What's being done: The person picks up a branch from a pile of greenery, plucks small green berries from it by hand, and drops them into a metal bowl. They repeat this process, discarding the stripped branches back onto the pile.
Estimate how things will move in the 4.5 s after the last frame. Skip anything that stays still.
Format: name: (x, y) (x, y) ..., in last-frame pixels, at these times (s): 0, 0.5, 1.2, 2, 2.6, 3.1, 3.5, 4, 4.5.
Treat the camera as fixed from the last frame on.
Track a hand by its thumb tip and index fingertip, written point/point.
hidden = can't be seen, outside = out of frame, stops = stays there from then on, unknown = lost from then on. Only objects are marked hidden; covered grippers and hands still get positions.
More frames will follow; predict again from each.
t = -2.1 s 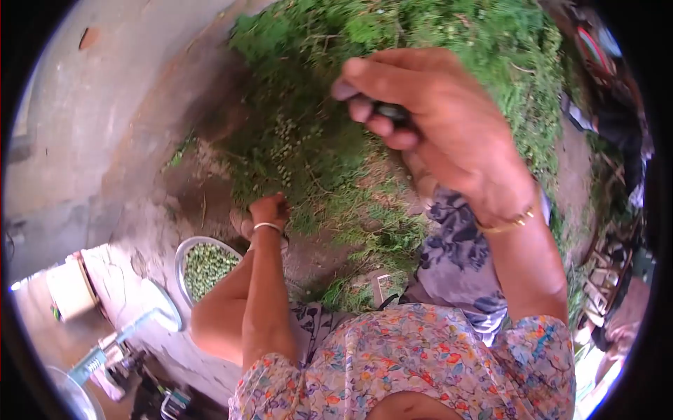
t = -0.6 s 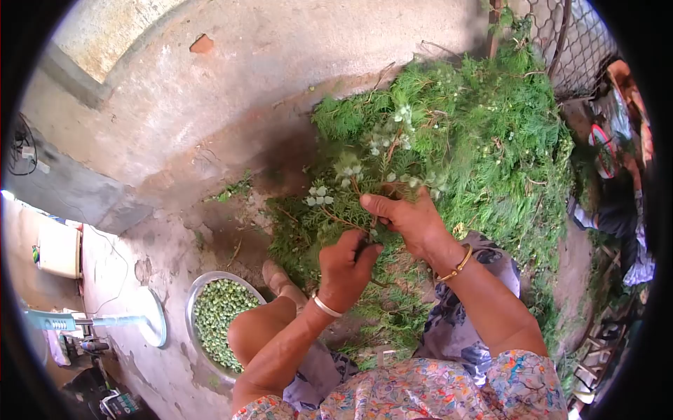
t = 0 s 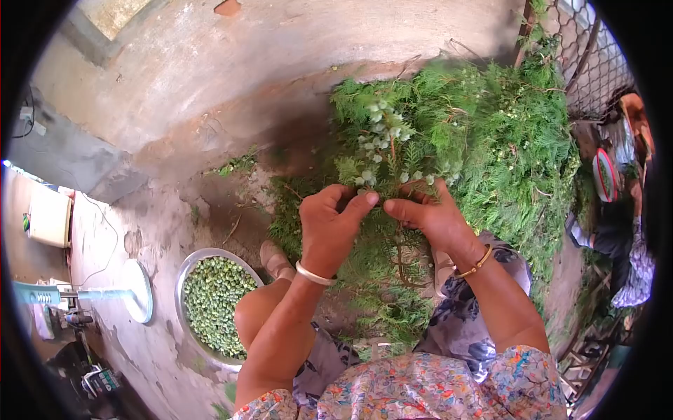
cypress branch with green berries: (391, 178) (413, 182) (415, 176) (420, 180) (392, 198) (402, 194) (435, 179) (408, 192) (399, 188)
left hand: (366, 195)/(357, 201) (346, 202)/(350, 193) (385, 206)/(388, 211) (384, 205)/(381, 202) (372, 193)/(365, 187) (357, 188)/(353, 184) (320, 185)/(340, 198) (379, 201)/(399, 204) (365, 197)/(385, 196)
right hand: (387, 203)/(409, 179) (407, 183)/(418, 179) (406, 178)/(414, 173) (432, 162)/(434, 156) (385, 220)/(403, 200) (396, 216)/(398, 203) (451, 186)/(458, 171) (417, 189)/(414, 181) (410, 210)/(410, 191)

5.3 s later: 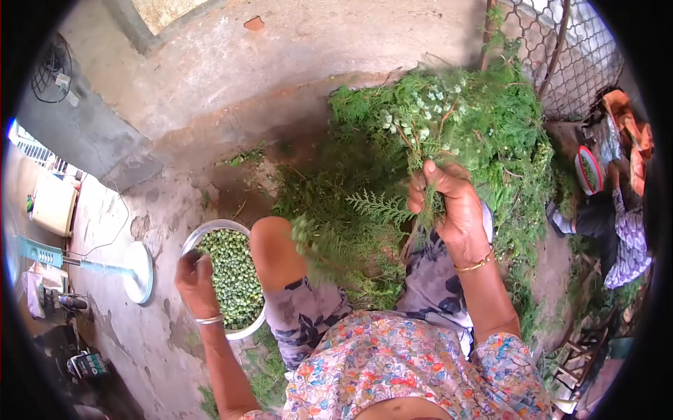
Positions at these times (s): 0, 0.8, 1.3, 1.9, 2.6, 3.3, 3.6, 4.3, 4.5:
cypress branch with green berries: (421, 168) (455, 259) (420, 266) (415, 270) (400, 279) stops
left hand: (206, 258)/(200, 253) (352, 265)/(369, 273) (358, 251)/(360, 256) (370, 284)/(378, 276) (353, 283)/(363, 278) (357, 282)/(366, 279) (358, 281)/(367, 277) (357, 278)/(365, 274) (362, 281)/(368, 279)
right hand: (429, 159)/(430, 174) (450, 263)/(458, 273) (430, 316)/(427, 308) (389, 270)/(394, 253) (412, 249)/(407, 249) (387, 259)/(387, 269) (408, 242)/(403, 247) (374, 269)/(380, 269) (389, 257)/(385, 267)

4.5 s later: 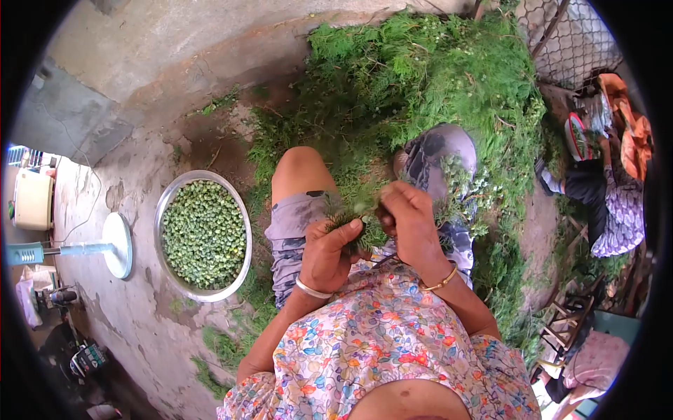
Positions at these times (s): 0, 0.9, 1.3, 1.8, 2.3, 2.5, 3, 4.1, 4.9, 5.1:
cypress branch with green berries: (397, 215) (395, 217) (397, 215) (439, 208) (447, 200) (424, 199) (436, 198) (438, 197) (445, 200) (444, 199)
left hand: (356, 219)/(363, 217) (356, 222)/(361, 219) (359, 220)/(365, 215) (352, 221)/(361, 225) (352, 215)/(353, 218) (326, 193)/(329, 190) (413, 210)/(410, 188) (444, 214)/(443, 217) (440, 215)/(439, 217) (438, 212)/(437, 216)
right hand: (386, 190)/(382, 203) (370, 203)/(372, 207) (378, 189)/(375, 203) (359, 220)/(364, 216) (418, 196)/(407, 202) (508, 200)/(499, 196) (472, 230)/(470, 228) (465, 222)/(469, 219) (499, 226)/(495, 229) (473, 238)/(475, 238)

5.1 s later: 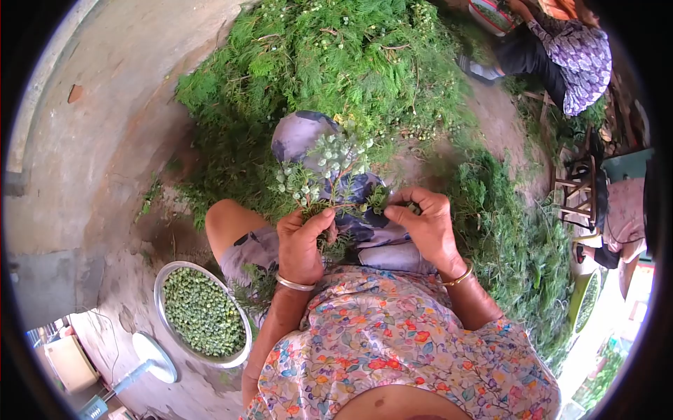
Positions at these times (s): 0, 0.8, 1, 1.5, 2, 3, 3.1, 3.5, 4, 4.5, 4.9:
cypress branch with green berries: (328, 193) (328, 191) (327, 191) (311, 189) (301, 190) (330, 201) (330, 201) (331, 200) (339, 199) (336, 200) (333, 201)
left hand: (329, 211)/(331, 214) (325, 208)/(328, 213) (325, 208)/(327, 211) (321, 210)/(326, 213) (299, 209)/(307, 212) (327, 224)/(325, 227) (329, 224)/(328, 226) (329, 221)/(329, 221) (339, 221)/(339, 218) unknown
right hand: (390, 209)/(395, 206) (397, 199)/(392, 201) (394, 219)/(396, 209) (447, 178)/(429, 177) (95, 364)/(99, 299) (387, 221)/(388, 204) (386, 220)/(388, 202) (381, 213)/(382, 201) (394, 186)/(392, 191) (394, 198)/(395, 197) (382, 221)/(383, 208)

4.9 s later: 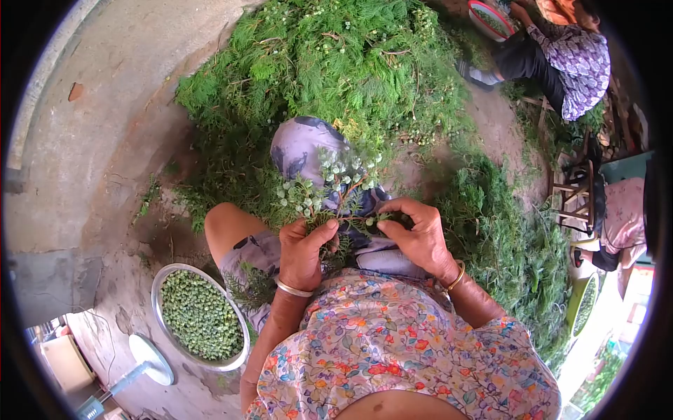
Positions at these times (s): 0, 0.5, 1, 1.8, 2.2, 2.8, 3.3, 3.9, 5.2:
left hand: (334, 223)/(335, 223) (337, 237)/(337, 228) (331, 245)/(330, 228) (333, 238)/(332, 238) (330, 230)/(324, 236) (329, 228)/(325, 232) (331, 227)/(327, 231) (331, 228)/(327, 233) (342, 236)/(336, 231)
right hand: (384, 225)/(384, 213) (424, 194)/(417, 189) (377, 241)/(376, 220) (388, 201)/(392, 189) (378, 191)/(383, 194) (416, 166)/(415, 170) (381, 202)/(381, 196) (421, 179)/(417, 173) (370, 223)/(365, 218)

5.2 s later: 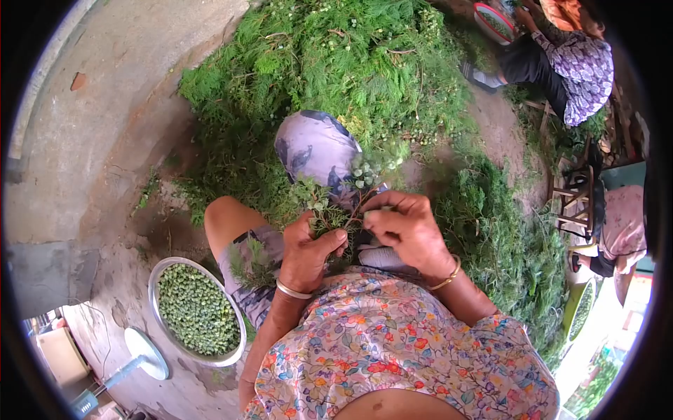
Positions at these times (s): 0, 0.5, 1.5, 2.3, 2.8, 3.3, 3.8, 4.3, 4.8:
right hand: (373, 219)/(369, 214) (399, 171)/(411, 167) (445, 144)/(441, 148) (428, 148)/(422, 154) (375, 197)/(379, 184) (394, 179)/(391, 181) (378, 188)/(383, 182) (412, 171)/(409, 173) (363, 196)/(369, 183)

